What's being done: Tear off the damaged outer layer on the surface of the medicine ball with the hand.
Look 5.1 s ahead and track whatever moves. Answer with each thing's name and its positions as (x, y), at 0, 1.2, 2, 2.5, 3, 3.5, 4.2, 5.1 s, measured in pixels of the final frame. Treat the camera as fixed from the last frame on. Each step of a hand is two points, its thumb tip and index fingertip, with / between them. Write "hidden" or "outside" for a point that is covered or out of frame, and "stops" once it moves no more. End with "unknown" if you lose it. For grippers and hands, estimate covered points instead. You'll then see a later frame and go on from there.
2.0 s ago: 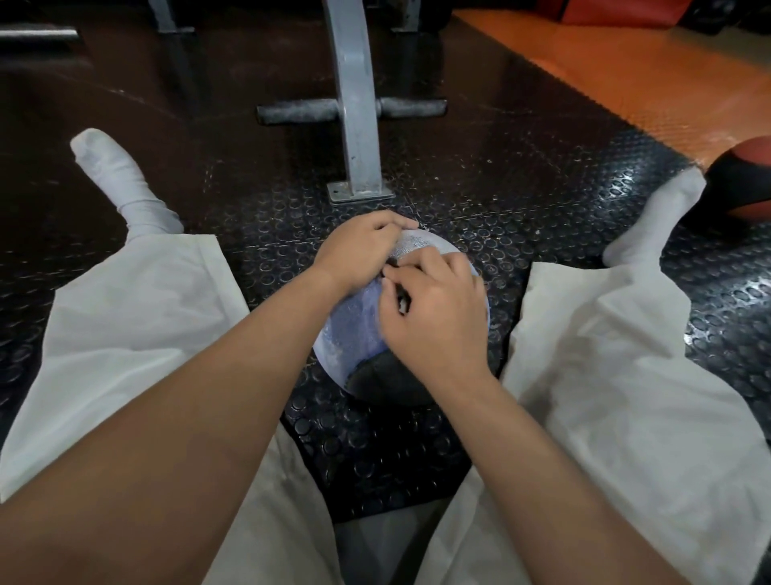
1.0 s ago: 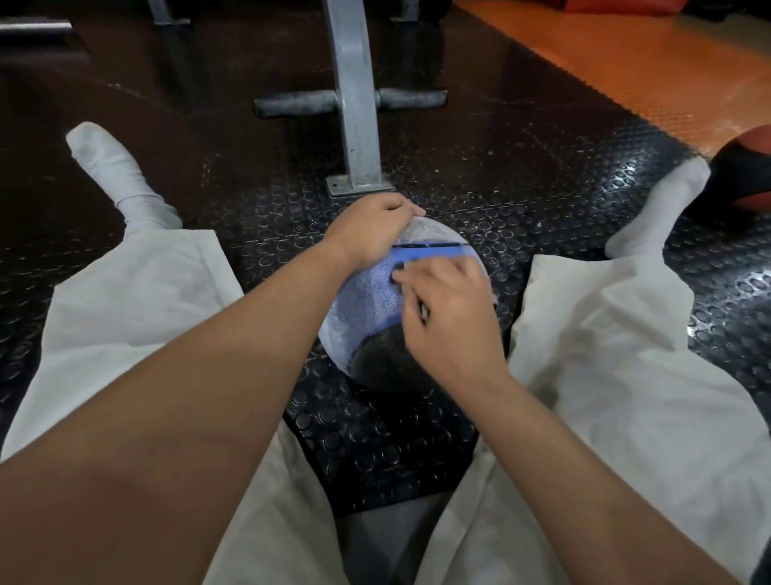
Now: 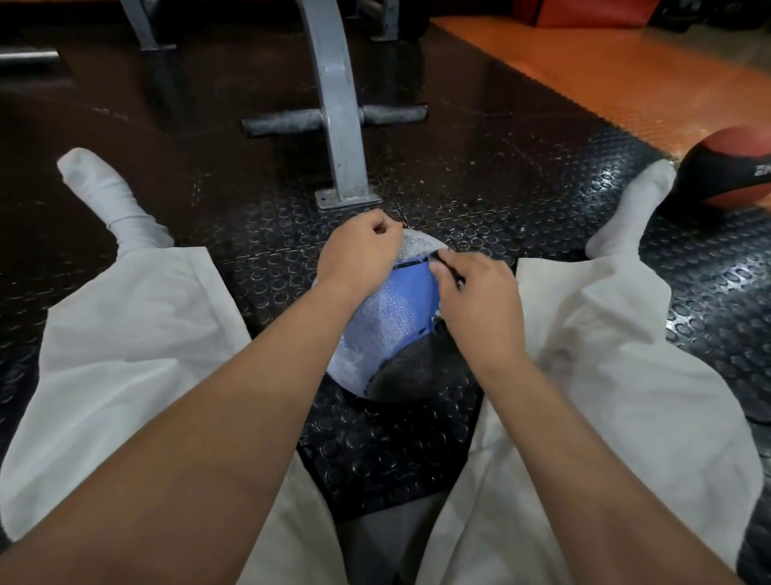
small black scraping piece: (451, 274) (461, 312) (468, 331) (450, 328) (420, 304) (408, 301) (403, 295) (399, 275)
left hand: (390, 222)/(401, 234) (395, 220)/(396, 239) (401, 220)/(401, 239) (403, 223)/(399, 245) (394, 238)/(425, 238) (370, 235)/(396, 239) (369, 229)/(378, 241) (365, 229)/(375, 241)
right hand: (439, 262)/(439, 259) (451, 287)/(445, 276) (456, 315)/(449, 305) (440, 313)/(435, 301) (409, 290)/(402, 280) (387, 287)/(385, 290) (396, 291)/(375, 297) (397, 271)/(379, 272)

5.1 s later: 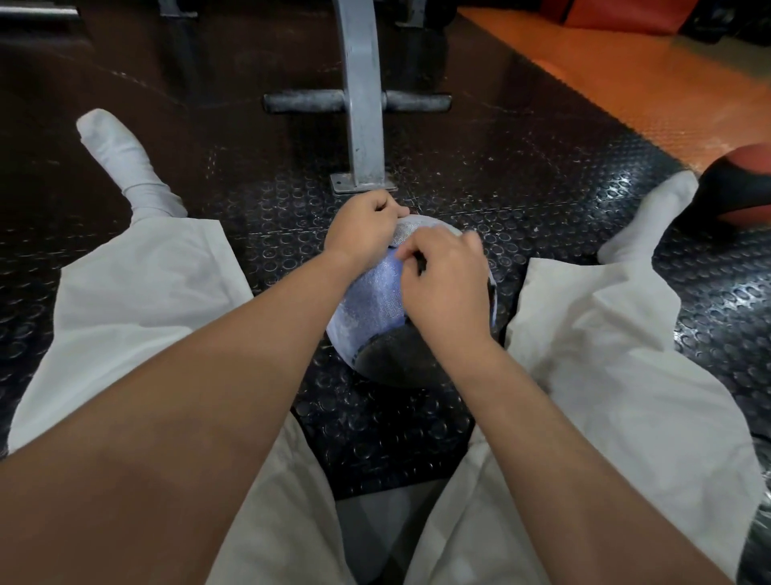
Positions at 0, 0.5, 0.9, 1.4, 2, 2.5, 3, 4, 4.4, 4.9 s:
blue and grey medicine ball: (411, 302) (409, 296) (409, 296) (411, 298) (416, 303) (424, 310) (430, 311) (418, 312) (425, 300) (428, 294)
small black scraping piece: (418, 261) (418, 290) (417, 329) (421, 326) (416, 271) (427, 265) (443, 282) (454, 288) (433, 328) (451, 299)
left hand: (385, 214)/(395, 225) (377, 206)/(401, 212) (380, 207)/(396, 216) (395, 211)/(390, 226) (406, 214)/(404, 234) (425, 219)/(424, 234) (437, 222)/(435, 236) (427, 230)/(420, 239) (436, 209)/(422, 222) (430, 203)/(422, 217)
right hand: (417, 257)/(398, 256) (410, 279)/(393, 280) (410, 311)/(399, 306) (408, 311)/(416, 305) (405, 263)/(405, 259) (418, 257)/(418, 265) (433, 271)/(430, 273) (437, 273)/(432, 273) (427, 314)/(431, 315) (445, 282)/(446, 278)

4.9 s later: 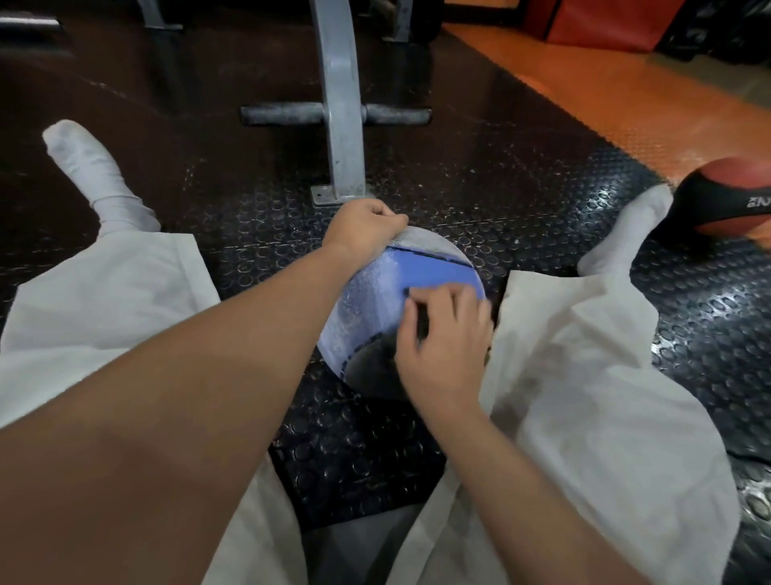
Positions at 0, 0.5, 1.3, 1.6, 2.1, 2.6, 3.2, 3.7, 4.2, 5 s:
blue and grey medicine ball: (402, 311) (391, 309) (391, 304) (392, 301) (367, 307) (358, 312) (348, 310) (345, 308) (344, 304) (321, 300)
small black scraping piece: (420, 318) (455, 307) (469, 271) (470, 270) (454, 300) (445, 313) (444, 309) (423, 290) (425, 286) (384, 267)
left hand: (404, 218)/(394, 232) (363, 219)/(355, 235) (325, 304)/(351, 305) (328, 297)/(356, 293) (297, 256)/(323, 269) (289, 252)/(313, 266) (396, 221)/(388, 207) (396, 234)/(388, 222) (390, 231)/(386, 217) (344, 217)/(340, 207)
right hand: (414, 301)/(416, 296) (443, 286)/(444, 286) (456, 256)/(441, 233) (464, 261)/(453, 236) (462, 287)/(449, 272) (450, 303)/(440, 286) (432, 309)/(437, 289) (419, 292)/(407, 269) (410, 263)/(401, 259) (364, 245)/(356, 251)

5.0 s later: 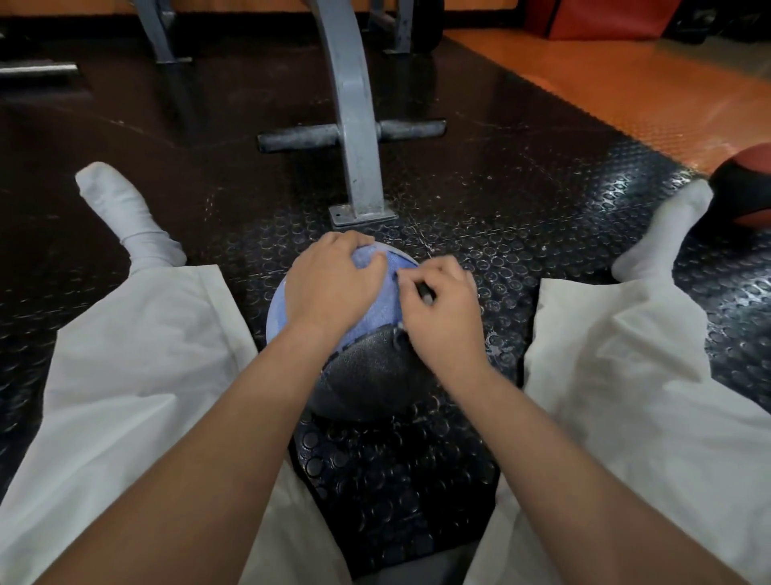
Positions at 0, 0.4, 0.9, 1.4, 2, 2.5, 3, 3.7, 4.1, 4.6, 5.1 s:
small black scraping piece: (423, 293) (419, 340) (418, 327) (415, 297) (408, 325) (403, 290) (409, 269) (430, 305) (401, 312) (391, 305) (404, 311)
left hand: (377, 245)/(371, 233) (369, 243)/(366, 234) (369, 244)/(368, 233) (366, 242)/(365, 233) (361, 242)/(364, 235) (358, 237)/(362, 231) (360, 245)/(364, 235) (360, 244)/(367, 239) (359, 252)/(366, 241) (352, 259)/(362, 261) (350, 259)/(356, 251)
right hand: (401, 273)/(393, 278) (404, 318)/(395, 307) (401, 301)/(395, 290) (395, 271)/(388, 266) (389, 303)/(381, 292) (386, 267)/(383, 254) (394, 246)/(383, 245) (415, 279)/(405, 269) (382, 250)/(374, 245) (371, 244)/(362, 260) (380, 248)/(372, 261)

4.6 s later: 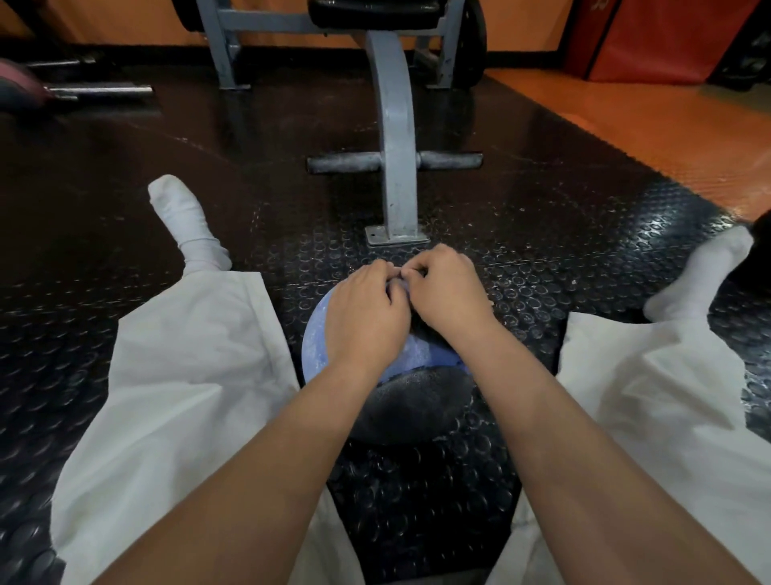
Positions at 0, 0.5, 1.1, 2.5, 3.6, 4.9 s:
blue and grey medicine ball: (389, 357) (390, 358) (386, 351) (385, 341) stops
small black scraping piece: (422, 323) (434, 330) (431, 322) (411, 306) (442, 315) (433, 332)
left hand: (390, 277)/(398, 280) (388, 277)/(393, 271) (380, 264)/(387, 261) (368, 257)/(375, 260) (377, 256)/(383, 257) (374, 254)/(384, 260)
right hand: (408, 265)/(398, 279) (416, 270)/(408, 281) (409, 266)/(405, 288) (412, 260)/(404, 251) (443, 298)/(433, 282) (411, 309)/(404, 301)

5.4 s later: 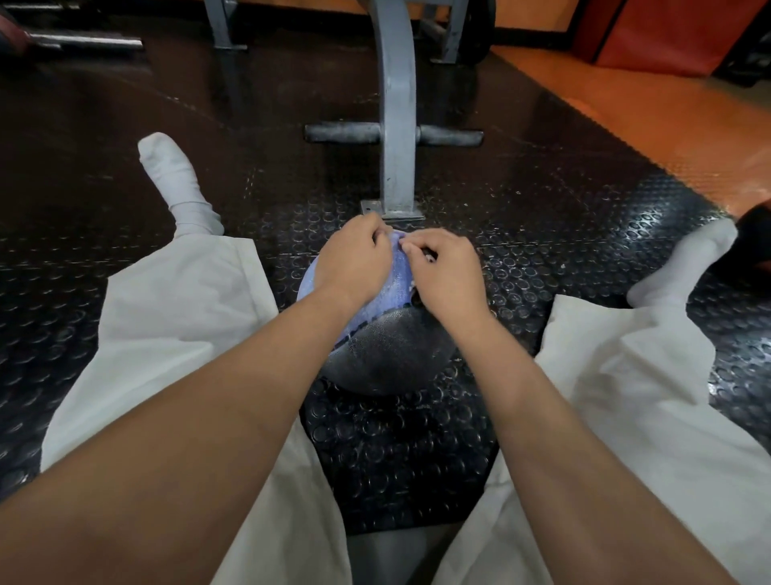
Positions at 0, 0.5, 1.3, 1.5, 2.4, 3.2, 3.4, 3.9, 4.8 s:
blue and grey medicine ball: (379, 311) (387, 312) (384, 316) (381, 312) (383, 329) stops
small black scraping piece: (420, 283) (424, 281) (417, 297) (424, 316) (421, 317) (443, 321) (439, 305) (425, 304) (425, 312)
left hand: (374, 225)/(384, 233) (389, 223)/(395, 232) (386, 233)/(391, 229) (376, 226)/(381, 222) (387, 248)/(398, 235) (398, 256)/(409, 240) (395, 252)/(404, 238) (395, 250)/(403, 222) (398, 254)/(393, 218)
right hand: (406, 242)/(396, 240) (411, 231)/(400, 239) (412, 245)/(401, 243) (407, 295)/(397, 284) (414, 257)/(400, 251) (427, 265)/(413, 258) (422, 250)/(410, 241) (418, 245)/(407, 230) (422, 254)/(417, 234)

